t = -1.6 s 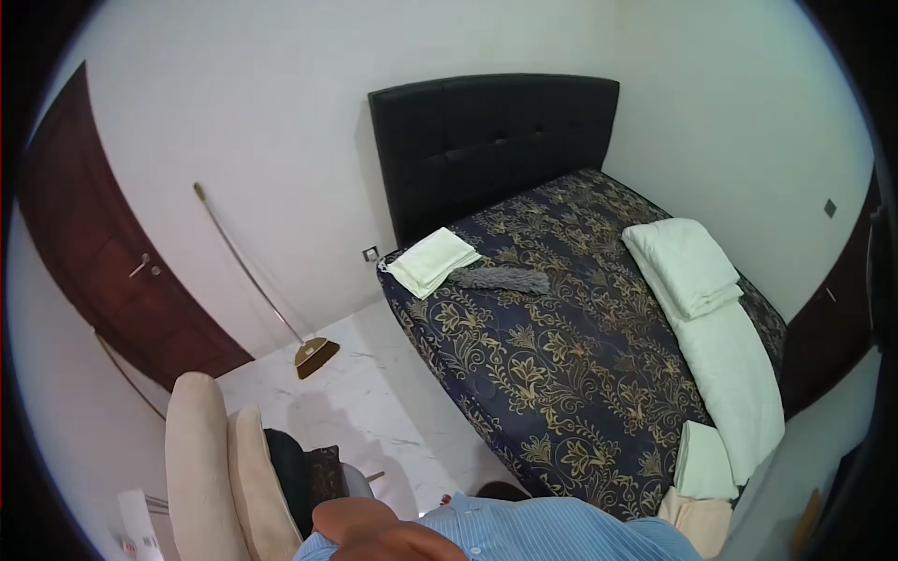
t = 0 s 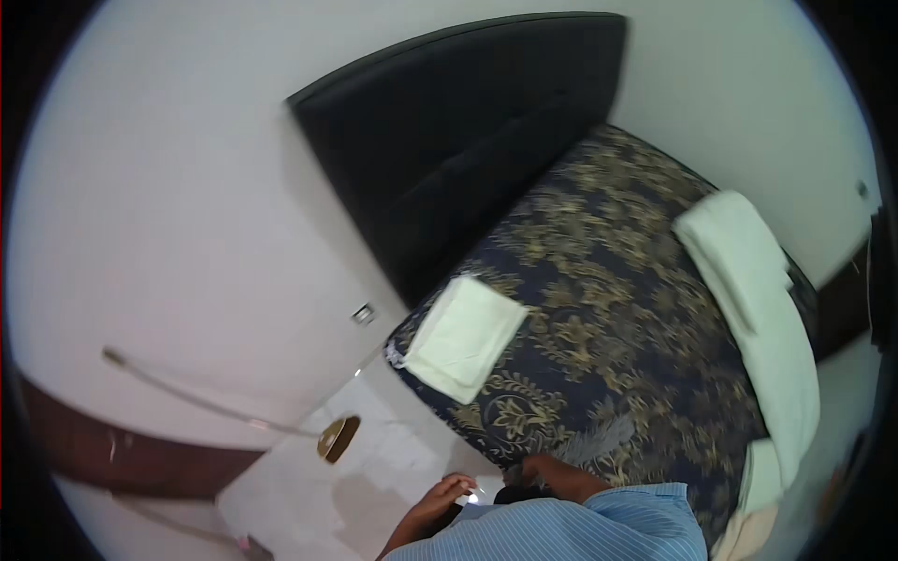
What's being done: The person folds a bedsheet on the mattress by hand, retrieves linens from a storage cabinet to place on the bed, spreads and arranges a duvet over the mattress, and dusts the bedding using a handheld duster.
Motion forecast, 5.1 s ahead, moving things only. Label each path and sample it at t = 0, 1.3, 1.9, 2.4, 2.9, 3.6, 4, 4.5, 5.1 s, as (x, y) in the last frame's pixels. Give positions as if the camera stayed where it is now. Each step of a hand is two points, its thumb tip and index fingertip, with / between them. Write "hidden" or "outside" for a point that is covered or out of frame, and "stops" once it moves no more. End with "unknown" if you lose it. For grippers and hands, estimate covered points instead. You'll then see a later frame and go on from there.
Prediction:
gray fluffy duster: (596, 446) outside outside hidden hidden hidden hidden (838, 429) (841, 382)
long white duvet: (769, 344) (769, 344) (769, 344) (769, 344) (769, 344) (769, 344) (769, 344) (769, 344) (762, 363)
left hand: (466, 489)/(474, 486) outside outside outside outside unknown
right hand: (526, 472)/(525, 470) outside outside unknown

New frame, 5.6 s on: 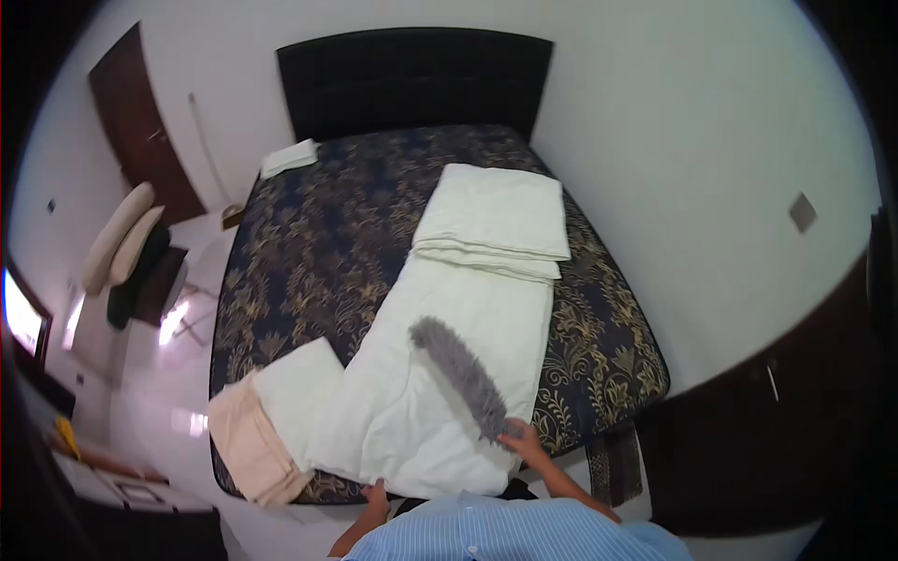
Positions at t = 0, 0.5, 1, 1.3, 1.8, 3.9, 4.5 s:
gray fluffy duster: (462, 372) (572, 267) (459, 409) (469, 349) (449, 506) (444, 434) (474, 313)
long white duvet: (457, 345) (447, 358) (450, 359) (449, 360) (450, 358) (466, 347) (455, 363)
left hand: (375, 479)/(371, 481) (453, 489)/(452, 489) (462, 503)/(457, 503) (464, 500)/(463, 502) (473, 491)/(473, 489) (468, 498)/(451, 496) (468, 503)/(453, 516)
right hand: (500, 438)/(504, 423) (575, 316)/(573, 315) (521, 436)/(512, 430) (533, 378)/(521, 370) (505, 454)/(486, 460) (510, 425)/(499, 426) (493, 360)/(493, 359)

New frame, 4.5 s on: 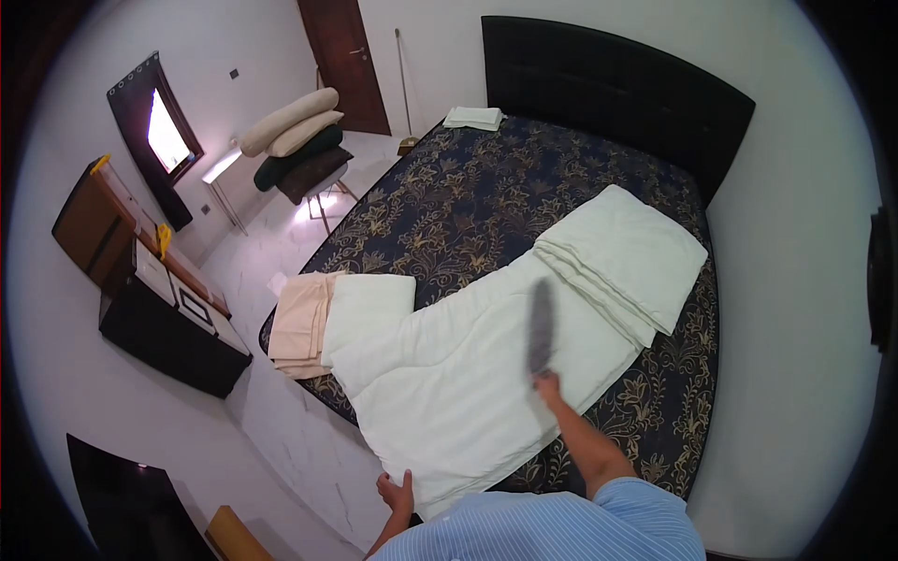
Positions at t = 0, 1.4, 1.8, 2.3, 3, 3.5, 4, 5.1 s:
gray fluffy duster: (540, 328) (651, 430) (418, 459) (536, 404) (542, 423) (641, 440) (410, 469) (543, 344)
long white duvet: (494, 360) (515, 358) (517, 359) (516, 364) (509, 367) (503, 365) (518, 353) (510, 364)
left hand: (406, 476)/(387, 476) (404, 466)/(392, 467) (397, 464)/(403, 468) (399, 474)/(400, 480) (400, 477)/(400, 482) (401, 479)/(402, 485) (424, 497)/(424, 502) (431, 511)/(430, 517)
right hand: (528, 381)/(530, 380) (606, 464)/(617, 457) (493, 486)/(487, 473) (526, 486)/(530, 474) (517, 495)/(523, 489) (602, 467)/(605, 466) (476, 492)/(473, 485) (568, 402)/(567, 399)

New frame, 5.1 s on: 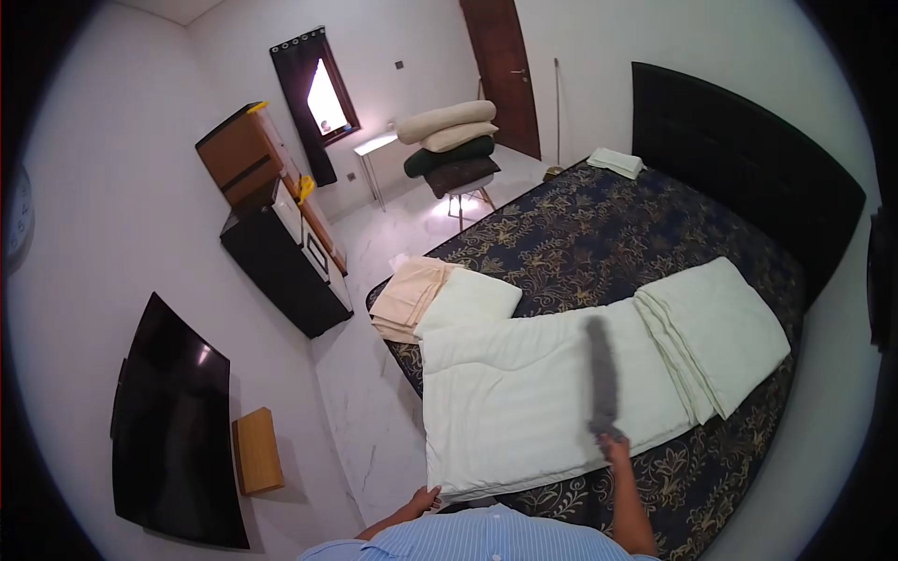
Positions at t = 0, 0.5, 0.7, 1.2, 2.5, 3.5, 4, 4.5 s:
gray fluffy duster: (603, 376) (434, 479) (462, 443) (609, 348) (575, 404) (668, 503) outside (669, 544)
left hand: (440, 486)/(436, 492) (444, 494)/(437, 487) (437, 500)/(430, 501) (439, 433)/(428, 436) (444, 463)/(440, 469) (450, 478)/(442, 473) (453, 466)/(442, 459) (466, 452)/(462, 443)
right hand: (602, 437)/(604, 435) (496, 514)/(488, 505) (518, 475)/(516, 467) (590, 389)/(591, 393) (591, 471)/(595, 464) (643, 558)/(650, 554) (628, 557)/(640, 556) (623, 534)/(634, 532)

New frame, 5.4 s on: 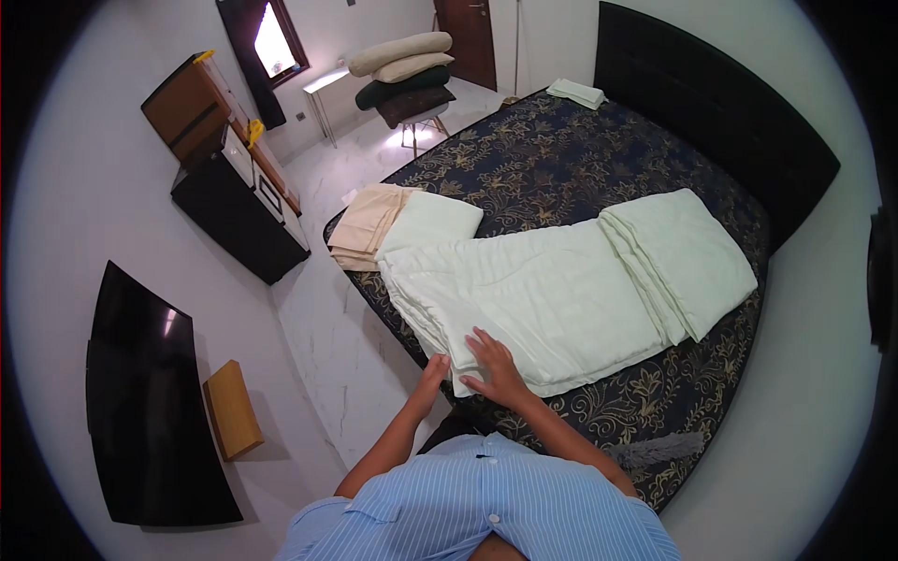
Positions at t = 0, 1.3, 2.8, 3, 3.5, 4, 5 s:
long white duvet: (553, 302) (555, 299) (541, 282) (532, 273) (529, 280) (544, 274) (487, 235)
folded white quilt: (681, 261) (681, 261) (681, 261) (681, 261) (681, 261) (681, 261) (602, 197)
left hand: (449, 361)/(452, 363) (471, 398)/(466, 388) (424, 288)/(426, 283) (399, 243)/(408, 244) (390, 269)/(392, 269) (418, 224)/(424, 222) (344, 186)/(347, 190)
right hand: (475, 375)/(479, 341) (485, 372)/(472, 349) (501, 329)/(500, 303) (494, 351)/(496, 326) (489, 366)/(494, 345) (487, 337)/(496, 319) (354, 253)/(353, 249)

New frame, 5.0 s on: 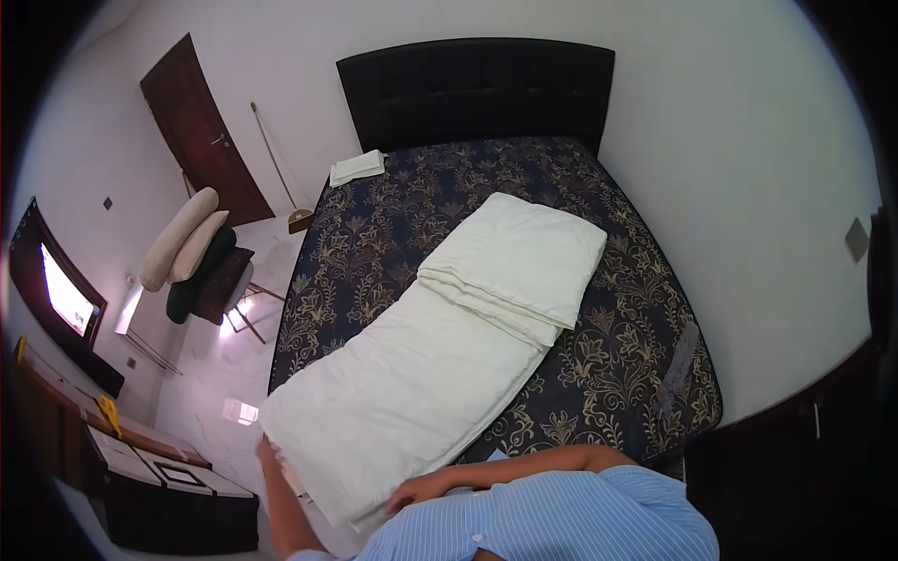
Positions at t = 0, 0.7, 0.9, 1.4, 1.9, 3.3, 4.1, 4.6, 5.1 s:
long white duvet: (425, 369) (432, 368) (432, 368) (432, 368) (432, 368) (447, 383) (452, 408) stops
folded white quilt: (519, 261) (520, 261) (520, 261) (520, 261) (520, 261) (556, 290) (592, 331) stops
left hand: (261, 438)/(268, 440) (455, 472)/(460, 476) (450, 480)/(448, 481) (485, 496)/(484, 501) (515, 532)/(513, 535) (533, 496)/(527, 500) (484, 514)/(481, 518) (481, 482)/(481, 473) (508, 498)/(509, 501)
right hand: (403, 515)/(387, 510) (576, 484)/(574, 483) (613, 507)/(611, 505) (609, 454)/(610, 455) (603, 365)/(593, 378) (603, 333)/(593, 335) (621, 421)/(617, 421) (635, 482)/(636, 485) (663, 415)/(662, 421)

